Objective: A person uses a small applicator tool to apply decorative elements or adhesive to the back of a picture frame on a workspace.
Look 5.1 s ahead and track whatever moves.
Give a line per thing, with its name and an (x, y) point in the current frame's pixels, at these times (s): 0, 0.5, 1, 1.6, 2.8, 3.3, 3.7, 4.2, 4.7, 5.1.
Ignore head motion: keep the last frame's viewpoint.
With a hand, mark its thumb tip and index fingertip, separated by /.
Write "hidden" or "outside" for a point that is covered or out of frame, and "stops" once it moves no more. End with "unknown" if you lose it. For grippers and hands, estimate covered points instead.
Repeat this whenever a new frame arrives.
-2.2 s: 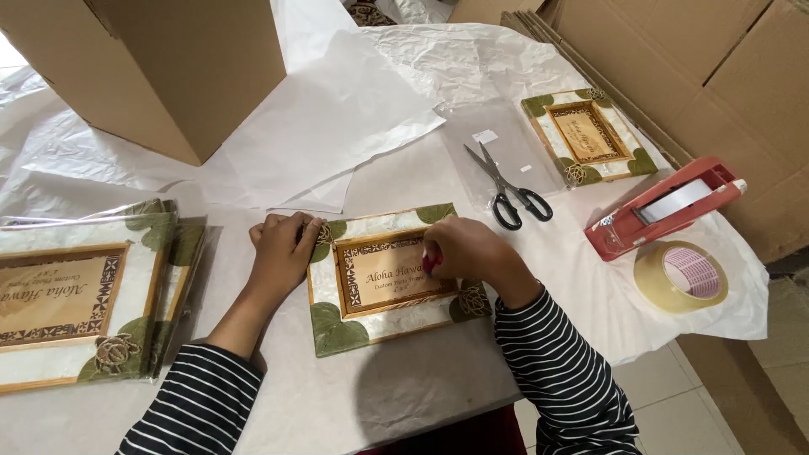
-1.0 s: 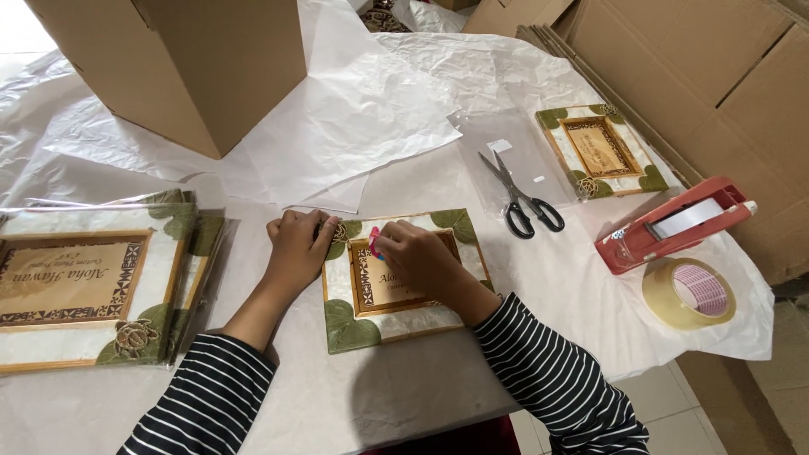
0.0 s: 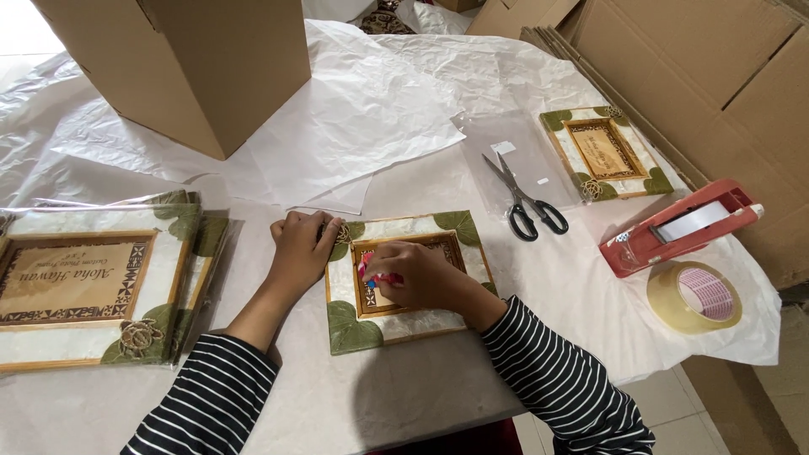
pink multicolored cloth: (374, 272) (380, 297) (397, 294) (433, 287) (449, 261) (433, 243) (403, 255) (370, 259) (377, 287) (381, 300)
right hand: (382, 286)/(368, 281) (383, 308)/(367, 307) (400, 309)/(387, 301) (434, 307)/(422, 301) (454, 278)/(447, 268) (432, 253)/(426, 244) (395, 257)/(392, 253) (375, 267)/(356, 255) (381, 290)/(367, 296) (385, 309)/(367, 308)

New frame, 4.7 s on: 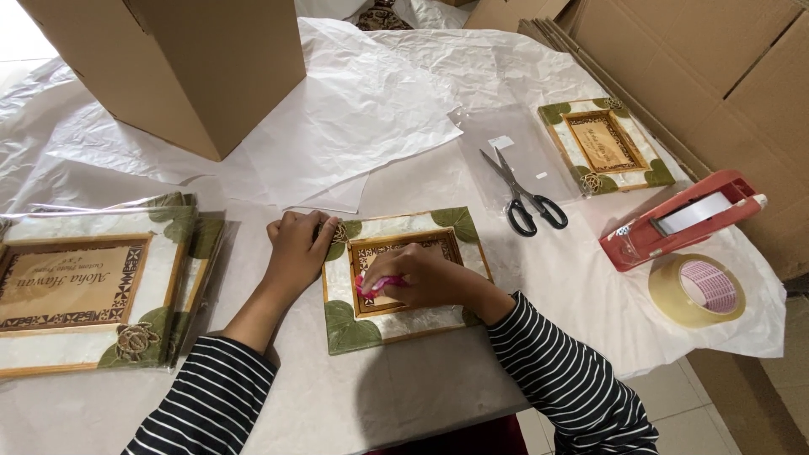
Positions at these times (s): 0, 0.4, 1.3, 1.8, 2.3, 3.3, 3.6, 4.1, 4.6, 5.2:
pink multicolored cloth: (374, 286) (379, 299) (443, 271) (444, 266) (433, 242) (366, 255) (365, 256) (362, 263) (374, 294) (399, 247)
right hand: (379, 289)/(364, 295) (383, 308)/(364, 307) (451, 287)/(451, 286) (451, 285)/(444, 271) (437, 250)/(427, 234) (377, 267)/(363, 258) (373, 271)/(359, 261) (371, 284)/(359, 272) (366, 304)/(361, 297) (388, 251)/(386, 253)

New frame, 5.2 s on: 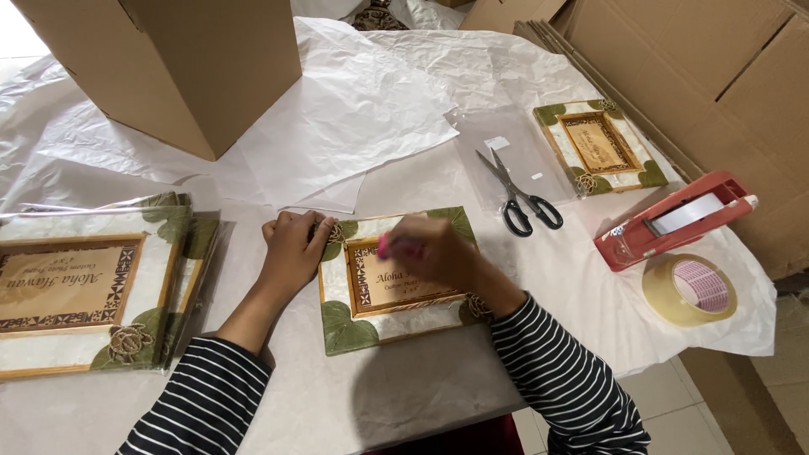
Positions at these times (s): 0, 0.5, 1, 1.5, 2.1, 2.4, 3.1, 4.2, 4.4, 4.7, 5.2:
pink multicolored cloth: (396, 248) (424, 217) (400, 227) (393, 232) (386, 233) (410, 218) (401, 223) (395, 217) (394, 224) (411, 217) (401, 221)
right hand: (385, 252)/(383, 254) (421, 222)/(410, 210) (402, 231)/(387, 228) (394, 235)/(378, 228) (391, 240)/(375, 233) (415, 227)/(401, 218) (409, 233)/(392, 223) (406, 234)/(387, 225) (405, 237)/(384, 229) (422, 230)/(400, 219) (412, 236)/(388, 224)

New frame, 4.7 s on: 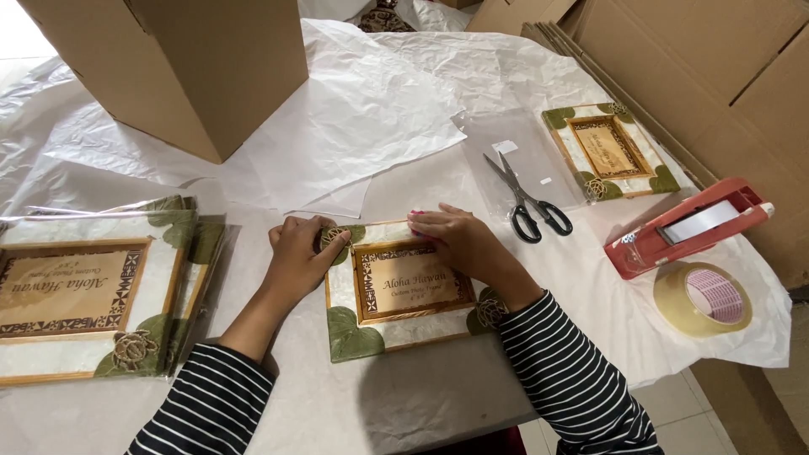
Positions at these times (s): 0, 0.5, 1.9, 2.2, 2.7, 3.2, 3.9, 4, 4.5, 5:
pink multicolored cloth: (418, 224) (409, 227) (447, 228) (460, 217) (466, 223) (487, 243) (461, 206) (446, 217) (369, 271) (334, 294)
right hand: (430, 237)/(408, 226) (420, 243)/(396, 230) (447, 242)/(439, 231) (460, 224)/(452, 219) (463, 230)/(458, 225) (471, 238)/(476, 234) (456, 213)/(459, 204) (441, 225)/(441, 218) (380, 284)/(360, 274) (355, 310)/(335, 307)

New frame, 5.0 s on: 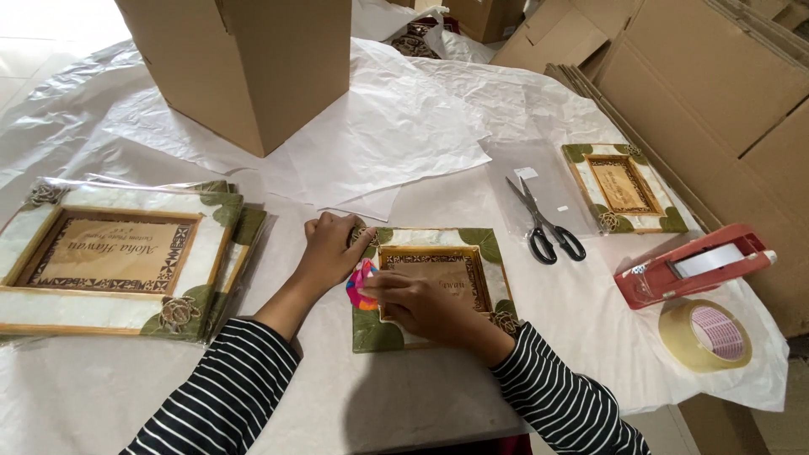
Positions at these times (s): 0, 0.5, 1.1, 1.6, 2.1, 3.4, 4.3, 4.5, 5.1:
pink multicolored cloth: (363, 286) (360, 329) (414, 337) (462, 321) (499, 329) (507, 321) (506, 332) (500, 335) (502, 321)
right hand: (381, 303)/(361, 298) (381, 336)/(361, 346) (429, 348)/(425, 356) (482, 330)/(470, 338) (506, 334)/(487, 329) (507, 319)/(509, 307) (504, 325)/(498, 315) (500, 328)/(497, 316) (504, 315)/(499, 306)

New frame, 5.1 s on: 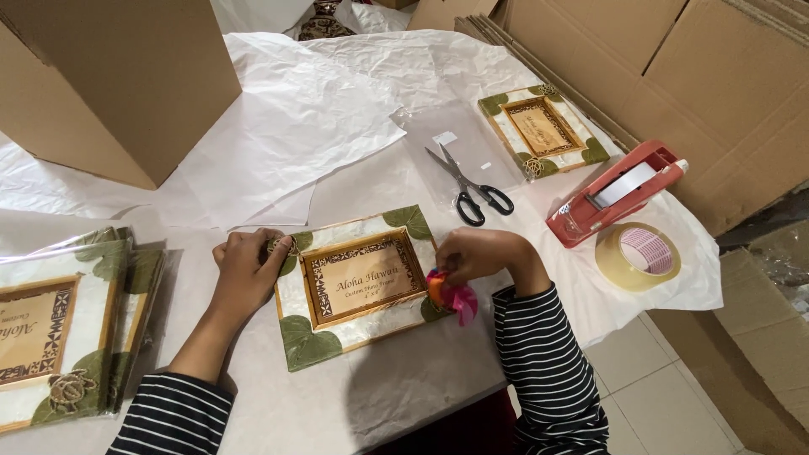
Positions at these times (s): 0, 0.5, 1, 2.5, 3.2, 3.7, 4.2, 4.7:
pink multicolored cloth: (450, 293) (442, 250) (284, 240) (306, 243) (353, 227) (360, 216) (367, 186) (386, 194)
green and white picture frame: (364, 284) (369, 287) (369, 281) (370, 285) (370, 283) (370, 277) (358, 253) (312, 254)
left hand: (288, 235)/(285, 241) (271, 226)/(283, 243) (270, 228)/(283, 238) (281, 236)/(282, 236) (280, 237)/(282, 234) (298, 247)/(280, 227) (235, 219)/(271, 208) (323, 233)/(347, 230)
right hand: (450, 286)/(444, 279) (446, 242)/(443, 240) (300, 242)/(278, 234) (318, 248)/(301, 247) (353, 252)/(342, 224) (347, 243)/(347, 214) (342, 216)/(344, 175) (349, 215)/(377, 165)

